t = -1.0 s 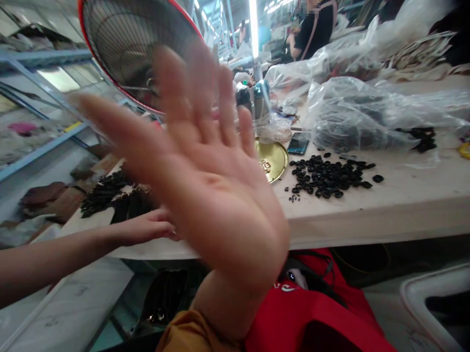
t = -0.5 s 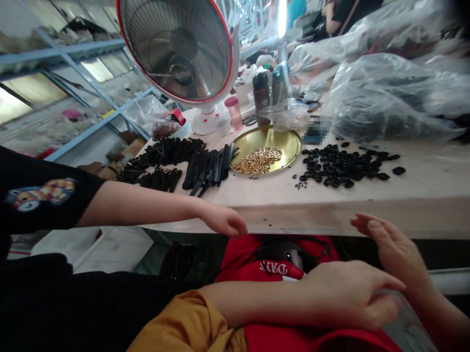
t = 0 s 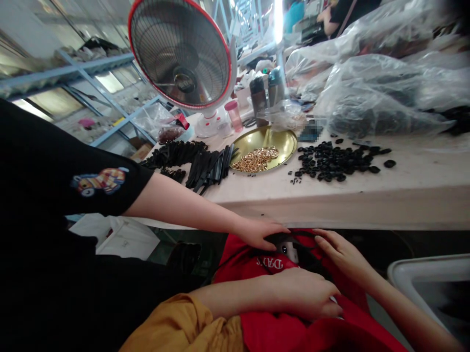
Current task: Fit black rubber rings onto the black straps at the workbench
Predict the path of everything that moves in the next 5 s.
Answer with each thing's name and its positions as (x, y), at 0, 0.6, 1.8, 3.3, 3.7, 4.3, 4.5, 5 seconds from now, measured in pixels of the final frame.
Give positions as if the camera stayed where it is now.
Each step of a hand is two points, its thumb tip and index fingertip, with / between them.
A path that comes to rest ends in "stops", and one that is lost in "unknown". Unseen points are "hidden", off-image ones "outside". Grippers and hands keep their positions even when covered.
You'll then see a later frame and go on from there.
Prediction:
pile of black rubber rings: (336, 161) (336, 161) (336, 161) (336, 161) (336, 161) (336, 161) (336, 161) (327, 168)
white power bank with black cable: (289, 252) hidden (147, 189) hidden hidden hidden hidden hidden
left hand: (347, 319)/(341, 318) (308, 287)/(302, 255) outside unknown
right hand: (317, 237)/(311, 231) (309, 250)/(318, 257) (180, 221)/(188, 195) unknown

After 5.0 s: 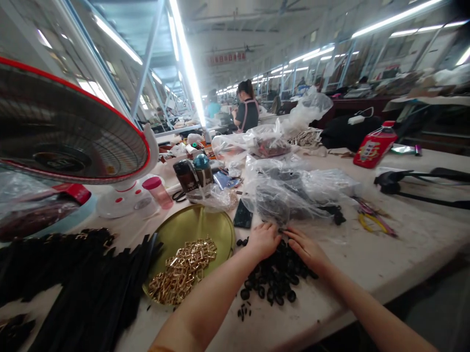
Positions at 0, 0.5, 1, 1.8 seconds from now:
left hand: (281, 237)/(278, 229) (273, 236)/(272, 234) (281, 218)/(278, 219) (266, 348)/(258, 292)
right hand: (289, 242)/(283, 234) (304, 240)/(295, 240) (285, 225)/(279, 217) (301, 267)/(295, 251)

